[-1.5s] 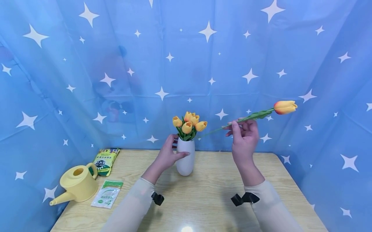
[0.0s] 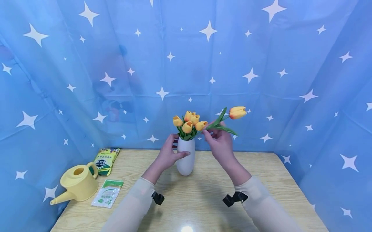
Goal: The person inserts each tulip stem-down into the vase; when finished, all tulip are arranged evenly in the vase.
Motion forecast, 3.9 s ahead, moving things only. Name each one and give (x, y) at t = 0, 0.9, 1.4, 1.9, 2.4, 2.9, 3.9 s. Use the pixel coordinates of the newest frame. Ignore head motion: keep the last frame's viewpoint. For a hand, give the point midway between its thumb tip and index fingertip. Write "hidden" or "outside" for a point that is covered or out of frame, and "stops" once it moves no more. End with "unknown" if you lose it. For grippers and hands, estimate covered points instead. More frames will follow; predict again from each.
yellow tulip with green stem: (234, 113) (221, 118) (217, 120) (206, 120) (203, 121) (200, 122) (195, 123)
right hand: (209, 128) (203, 132) (202, 133) (198, 135) (199, 134) (198, 135) (195, 137)

